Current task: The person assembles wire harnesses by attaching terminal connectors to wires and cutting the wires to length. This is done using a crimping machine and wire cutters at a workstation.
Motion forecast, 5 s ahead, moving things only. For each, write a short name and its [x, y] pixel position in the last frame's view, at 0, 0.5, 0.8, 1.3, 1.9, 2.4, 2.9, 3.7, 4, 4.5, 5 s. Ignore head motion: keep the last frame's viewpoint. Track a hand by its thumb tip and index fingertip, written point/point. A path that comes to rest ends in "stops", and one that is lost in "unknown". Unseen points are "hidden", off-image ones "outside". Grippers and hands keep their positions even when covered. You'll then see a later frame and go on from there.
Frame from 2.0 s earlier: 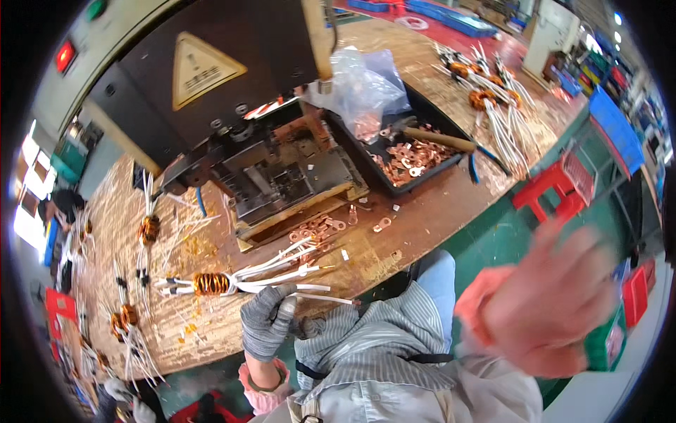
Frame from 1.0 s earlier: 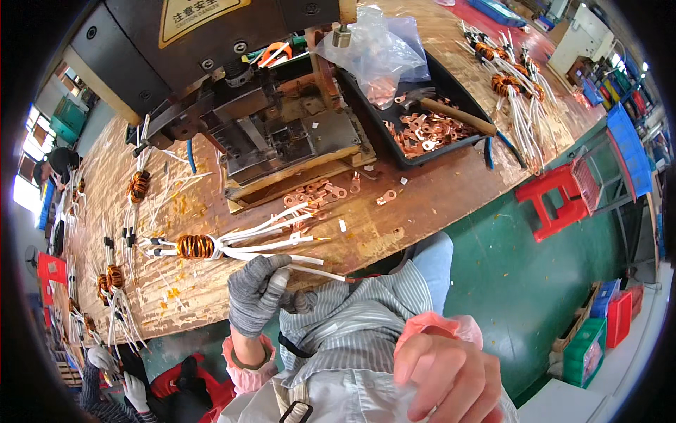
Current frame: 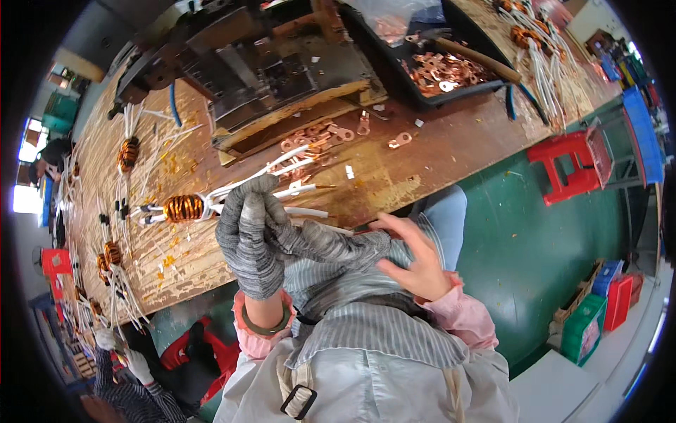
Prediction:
copper coil with white wire leads: [207, 206] [207, 206] [207, 206] [207, 206] [207, 206] [207, 206] [207, 206] [218, 204] [209, 208] [215, 202] [225, 201]
left hand: [253, 194]/[268, 178] [433, 276]/[431, 239] [435, 252]/[441, 233] [425, 259]/[434, 244] [445, 292]/[457, 280] [444, 302]/[446, 295] [278, 234]/[268, 217] [234, 219]/[229, 188] [230, 207]/[224, 187] [220, 192]/[221, 185] [227, 191]/[225, 183]
right hand: [384, 250]/[386, 225] [439, 255]/[457, 240] [441, 278]/[454, 275] [408, 268]/[406, 251] [473, 206]/[447, 194] [476, 214]/[433, 197] [373, 160]/[374, 139] [312, 188]/[316, 171] [239, 169]/[241, 148] [292, 201]/[301, 170] [297, 220]/[296, 203]

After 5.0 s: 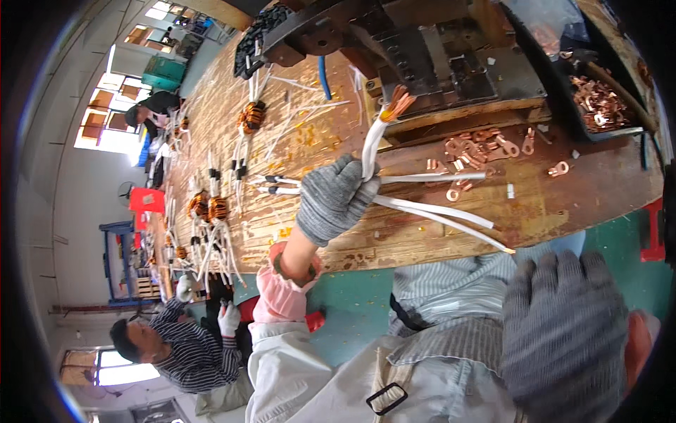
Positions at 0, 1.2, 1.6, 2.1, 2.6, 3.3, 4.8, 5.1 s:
copper coil with white wire leads: [368, 188] [366, 188] [381, 190] [377, 194] [349, 192] stops
left hand: [373, 179]/[372, 170] [378, 188]/[377, 166] [383, 194]/[388, 166] [398, 204]/[410, 174] [444, 219]/[469, 204] [453, 192]/[460, 181] [468, 210]/[472, 199] [468, 209]/[470, 199]
right hand: [450, 230]/[451, 211] [449, 154]/[450, 133] [474, 197]/[473, 199] [488, 216]/[477, 226] [524, 180]/[524, 168] [486, 173]/[483, 161] [505, 211]/[499, 197] [501, 212]/[494, 200]

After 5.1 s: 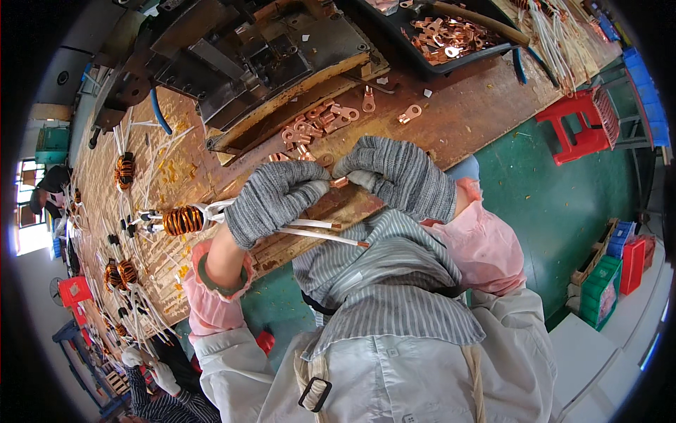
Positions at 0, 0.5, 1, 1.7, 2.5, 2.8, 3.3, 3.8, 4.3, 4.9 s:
copper coil with white wire leads: [208, 216] [208, 216] [200, 217] [209, 219] [231, 212] [225, 212] [213, 215] [171, 211] [152, 196] [142, 187]
copper ring terminal: [342, 181] [333, 176] [325, 176] [316, 169] [302, 132] [302, 140] [308, 138] [280, 116] [265, 89] [254, 77]
left hand: [318, 189]/[321, 178] [315, 186]/[315, 178] [285, 189]/[275, 165] [214, 236]/[182, 212] [231, 207]/[223, 184] [230, 209]/[224, 192] [210, 236]/[182, 215] [171, 231]/[138, 218] [150, 223]/[120, 208] [133, 211]/[110, 200]
right hand: [354, 179]/[343, 170] [343, 178]/[335, 163] [340, 175]/[331, 168] [331, 167]/[322, 156] [306, 127]/[305, 120] [310, 131]/[309, 122] [322, 131]/[320, 121] [296, 107]/[290, 103] [282, 68]/[275, 71] [262, 63]/[255, 62]

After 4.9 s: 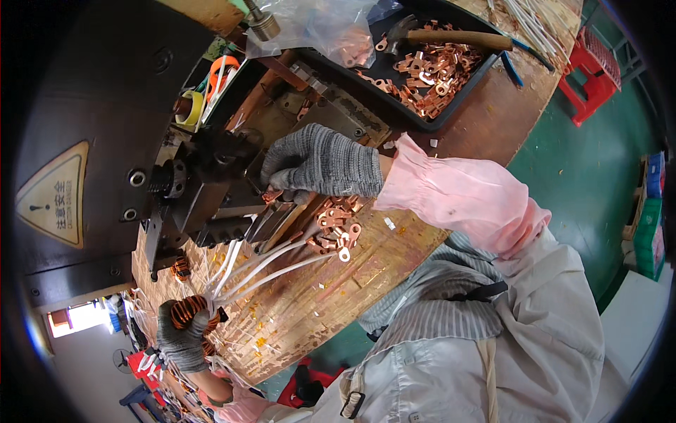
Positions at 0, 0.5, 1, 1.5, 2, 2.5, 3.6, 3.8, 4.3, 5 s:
copper coil with white wire leads: [211, 301] [210, 299] [211, 300] [210, 299] [213, 318] [230, 328] [246, 314] [259, 299] [273, 301] [278, 294]
copper ring terminal: [272, 195] [268, 189] [269, 188] [269, 183] [296, 213] [315, 256] [386, 307] [348, 254] [316, 294] [372, 277]
left hand: [205, 312]/[180, 305] [203, 311]/[179, 303] [204, 313]/[177, 304] [202, 312]/[179, 303] [209, 336]/[180, 325] [233, 339]/[193, 330] [254, 329]/[210, 312] [263, 322]/[234, 294] [289, 288]/[275, 285] [311, 288]/[312, 279]
right hand: [273, 181]/[267, 178] [274, 176]/[269, 171] [273, 172]/[271, 164] [315, 139]/[312, 131] [324, 178]/[325, 171] [311, 272]/[327, 258] [320, 286]/[322, 263] [305, 289]/[307, 273] [301, 272]/[301, 261] [378, 249]/[374, 237]

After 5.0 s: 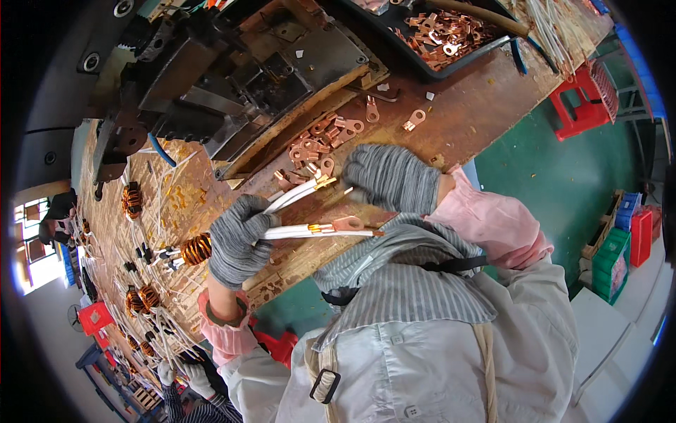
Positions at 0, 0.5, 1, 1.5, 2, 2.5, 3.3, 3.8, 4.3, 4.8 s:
copper coil with white wire leads: [235, 233] [227, 236] [219, 239] [218, 241] [216, 241] [216, 240] [222, 242] [248, 236] stops
copper ring terminal: [342, 224] [339, 218] [348, 216] [349, 214] [354, 211] stops
copper ring terminal: [349, 190] [350, 161] [350, 166] [351, 175] [347, 182] [349, 178] [345, 181] [344, 177] stops
left hand: [272, 230]/[275, 218] [300, 209]/[289, 204] [314, 194]/[318, 169] [316, 195]/[321, 178] [326, 192]/[334, 193] [328, 189]/[334, 187] [329, 207]/[337, 198] [323, 188]/[330, 186] stops
right hand: [352, 196]/[349, 183] [362, 163]/[346, 159] [362, 166]/[346, 162] [356, 178]/[342, 167] [351, 192]/[344, 171] [358, 175]/[347, 168] [354, 181]/[342, 169] [353, 174]/[341, 167] stops

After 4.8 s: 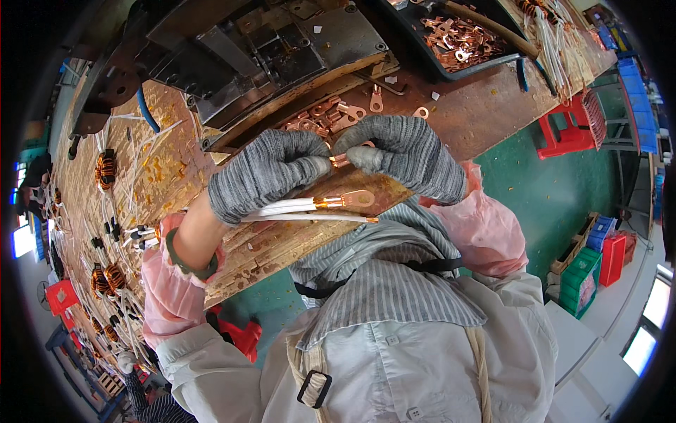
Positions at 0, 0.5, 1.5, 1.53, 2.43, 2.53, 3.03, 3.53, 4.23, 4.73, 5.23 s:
copper coil with white wire leads: [235, 216] [234, 216] [213, 209] [212, 209] [223, 212] [221, 215] [235, 207] [203, 214] [200, 217] [202, 219] [202, 222]
copper ring terminal: [353, 199] [354, 199] [334, 211] [333, 211] [324, 251] [327, 249] [324, 213] [316, 203] [329, 192] [334, 130] [329, 118]
copper ring terminal: [343, 159] [340, 159] [338, 169] [338, 169] [350, 153] [368, 149] [380, 146] [380, 146] [380, 146] [380, 146] hidden
blue-handled wire cutters: [528, 68] [528, 68] [528, 68] [528, 68] [528, 68] [528, 68] [528, 68] [525, 69] [575, 82] [468, 103] [365, 171]
left hand: [325, 168]/[324, 172] [322, 169]/[320, 175] [209, 243]/[204, 217] [207, 239]/[205, 218] [214, 219]/[217, 211] [216, 217]/[222, 212] [238, 216]/[236, 205] [265, 237]/[264, 230] [302, 208]/[301, 190] [292, 203]/[298, 184] [282, 182]/[291, 161]
right hand: [353, 158]/[342, 150] [349, 159]/[340, 148] [349, 159]/[332, 157] [350, 158]/[333, 157] [366, 148]/[358, 147] [374, 149]/[372, 141] [445, 90]/[446, 77] [531, 52]/[537, 52] [586, 109]/[574, 101] [469, 135]/[470, 114] [402, 180]/[392, 149]

